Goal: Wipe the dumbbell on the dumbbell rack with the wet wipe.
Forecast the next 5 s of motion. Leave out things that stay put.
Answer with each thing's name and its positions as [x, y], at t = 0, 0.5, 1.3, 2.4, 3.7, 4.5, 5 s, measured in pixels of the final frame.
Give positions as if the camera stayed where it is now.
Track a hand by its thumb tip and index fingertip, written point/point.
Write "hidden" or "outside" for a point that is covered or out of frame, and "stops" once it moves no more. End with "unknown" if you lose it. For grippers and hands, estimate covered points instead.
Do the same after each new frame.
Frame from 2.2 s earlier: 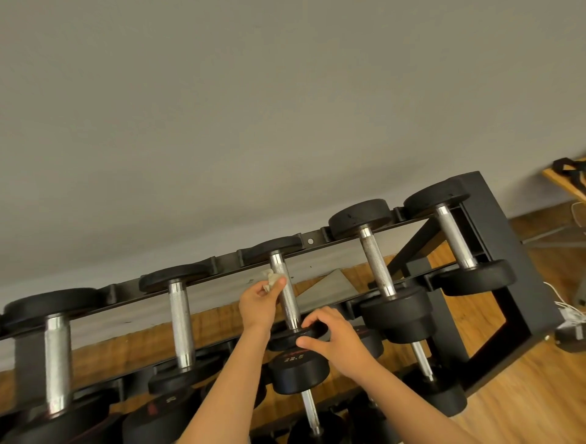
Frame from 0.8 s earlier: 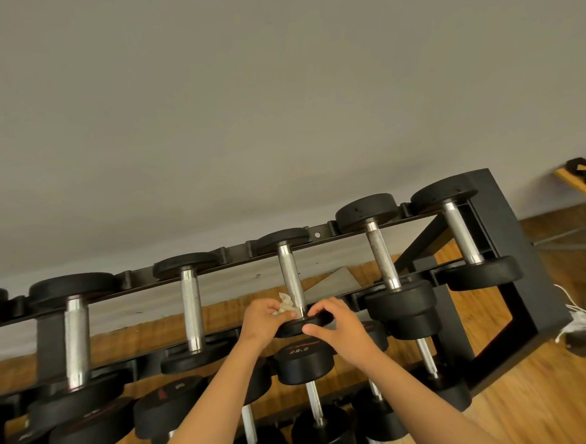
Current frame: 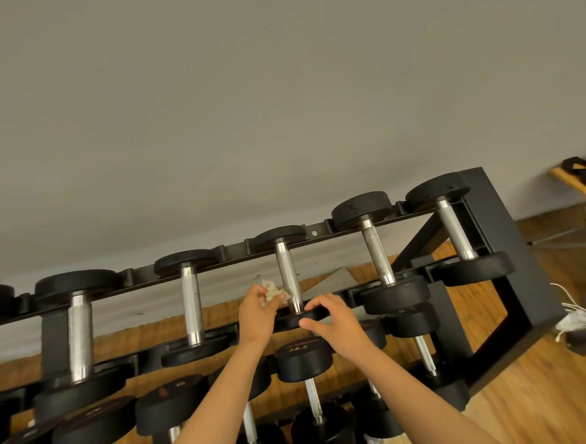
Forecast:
crumpled white wet wipe: [274, 292] [286, 280] [276, 229] [296, 227] [307, 235] [272, 230] [279, 224]
left hand: [282, 294]/[274, 295] [297, 280]/[289, 274] [289, 277]/[283, 276] [287, 281]/[285, 279] [285, 282]/[284, 281] [285, 280]/[284, 278] [281, 223]/[282, 216]
right hand: [300, 320]/[304, 309] [291, 275]/[289, 270] [279, 230]/[277, 226] [292, 226]/[296, 226] [305, 231]/[302, 229] [278, 228]/[272, 225] [279, 233]/[276, 222]

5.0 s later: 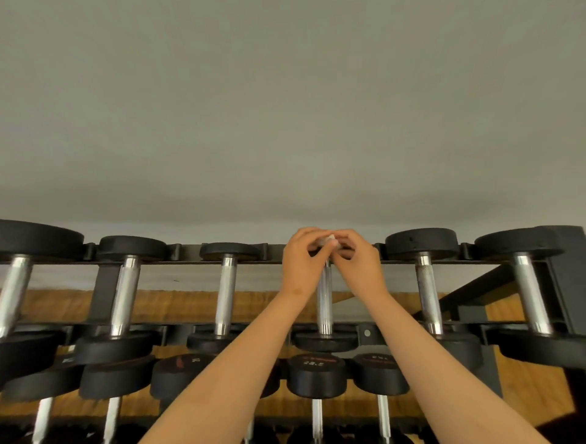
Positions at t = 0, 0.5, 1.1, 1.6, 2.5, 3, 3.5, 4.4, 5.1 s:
crumpled white wet wipe: [330, 240] [332, 249] [323, 245] [311, 251] [329, 248] [299, 250] [294, 254] [342, 253] [452, 324]
left hand: [333, 240]/[335, 232] [326, 249]/[329, 246] [315, 245]/[320, 242] [304, 252]/[309, 243] [332, 248]/[334, 242] [296, 253]/[296, 243] [291, 255]/[296, 244] [341, 253]/[349, 249] [452, 323]/[457, 319]
right hand: [328, 249]/[328, 238] [328, 303]/[333, 282] [317, 321]/[321, 311] [318, 321]/[320, 310] [322, 322]/[322, 310] [320, 321]/[321, 309] [323, 322]/[323, 310] [322, 320]/[325, 306] [450, 330]/[445, 315]

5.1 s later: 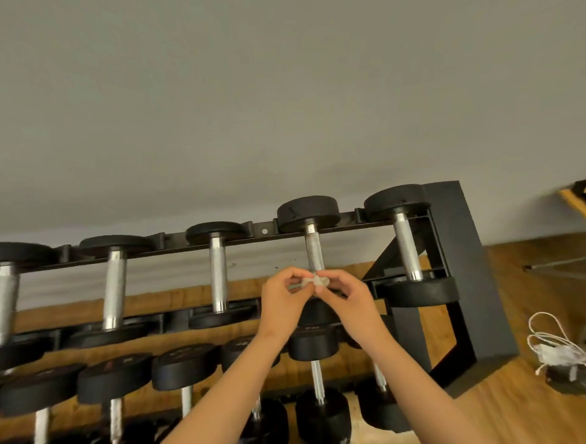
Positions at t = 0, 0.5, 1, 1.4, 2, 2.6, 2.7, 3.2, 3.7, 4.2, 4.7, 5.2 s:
crumpled white wet wipe: [316, 282] [319, 263] [316, 212] [321, 206] [331, 200] [342, 205] [342, 208] [344, 216] [342, 211] [343, 219] [342, 205] [335, 209]
left hand: [317, 282]/[317, 276] [307, 265]/[309, 262] [312, 271]/[311, 272] [309, 276]/[311, 274] stops
right hand: [315, 288]/[313, 275] [322, 262]/[322, 256] [321, 212]/[318, 203] [327, 209]/[321, 204] [335, 205]/[331, 196] [341, 207]/[337, 205] [341, 213]/[338, 211] [341, 219]/[337, 216] [338, 215]/[335, 215] [339, 222]/[335, 220] [341, 210]/[340, 213] [337, 218]/[336, 207]

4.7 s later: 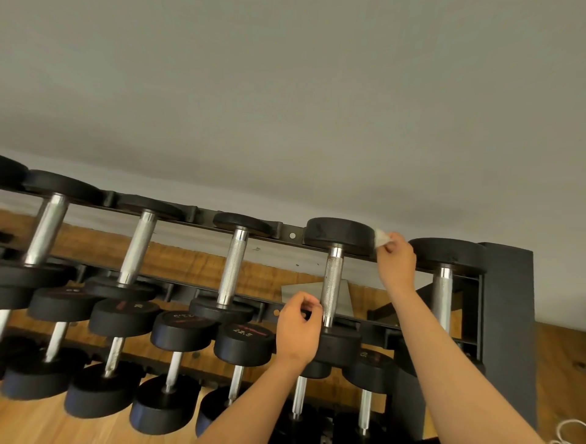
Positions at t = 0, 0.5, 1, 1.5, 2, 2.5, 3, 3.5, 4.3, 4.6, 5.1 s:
crumpled white wet wipe: [381, 238] [372, 241] [343, 233] [334, 224] [345, 226] [352, 233] [343, 229] [340, 226] [316, 226] [310, 223] [304, 232]
left hand: [317, 305]/[321, 304] [317, 305]/[322, 306] [317, 304]/[322, 307] [323, 280]/[319, 260] [341, 231]/[346, 212] [349, 236]/[345, 230] [341, 234]/[339, 224] [337, 229]/[339, 221] [311, 230]/[315, 223] [304, 228]/[308, 220] [303, 238]/[307, 235]
right hand: [378, 242]/[375, 245] [370, 252]/[373, 239] [337, 245]/[339, 239] [334, 227]/[336, 226] [342, 240]/[350, 224] [324, 307]/[326, 297] [311, 318]/[315, 319] [315, 319]/[319, 315] [319, 319]/[321, 318] stops

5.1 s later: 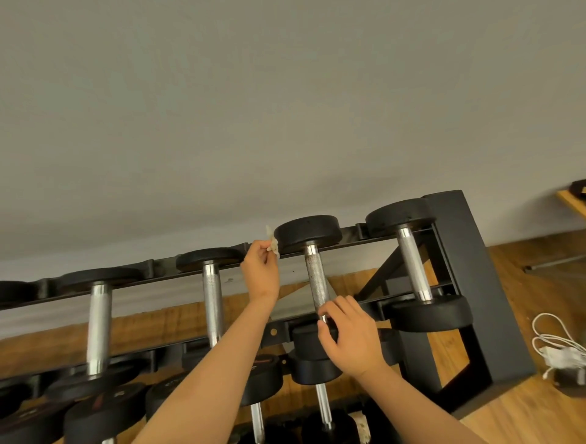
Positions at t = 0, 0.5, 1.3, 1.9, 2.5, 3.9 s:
crumpled white wet wipe: [273, 244] [271, 241] [298, 225] [299, 265] [305, 251] [307, 254]
left hand: [274, 250]/[276, 245] [270, 248]/[274, 244] [290, 237]/[296, 225] [299, 268]/[299, 263] [313, 248]/[311, 254] [313, 246]/[318, 256]

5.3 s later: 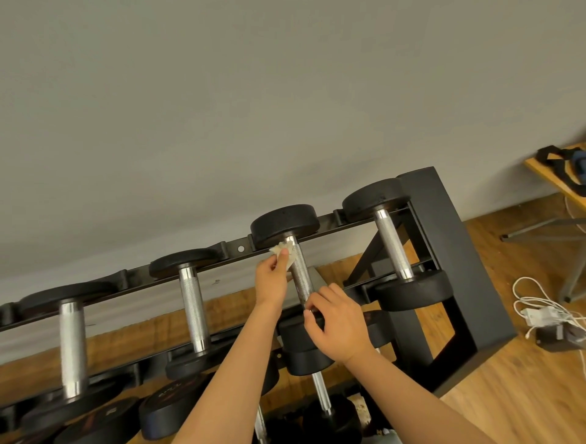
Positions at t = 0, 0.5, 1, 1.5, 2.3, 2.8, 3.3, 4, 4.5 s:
crumpled white wet wipe: [284, 254] [284, 262] [290, 257] [291, 257] [285, 265] [287, 278] [297, 291] [293, 300] [279, 274]
left hand: [284, 250]/[292, 251] [283, 264]/[284, 264] [292, 258]/[283, 250] [296, 253]/[293, 253] [294, 263]/[299, 268] [295, 279]/[299, 288] [309, 297]/[310, 308] [302, 306]/[305, 312] [283, 276]/[276, 267]
right hand: [304, 307]/[308, 312] [304, 308]/[308, 312] [304, 307]/[308, 312] [304, 307]/[307, 312] [305, 308]/[309, 312] [305, 307]/[309, 311] [306, 307]/[309, 311] [310, 300]/[311, 292] [309, 299]/[310, 294]

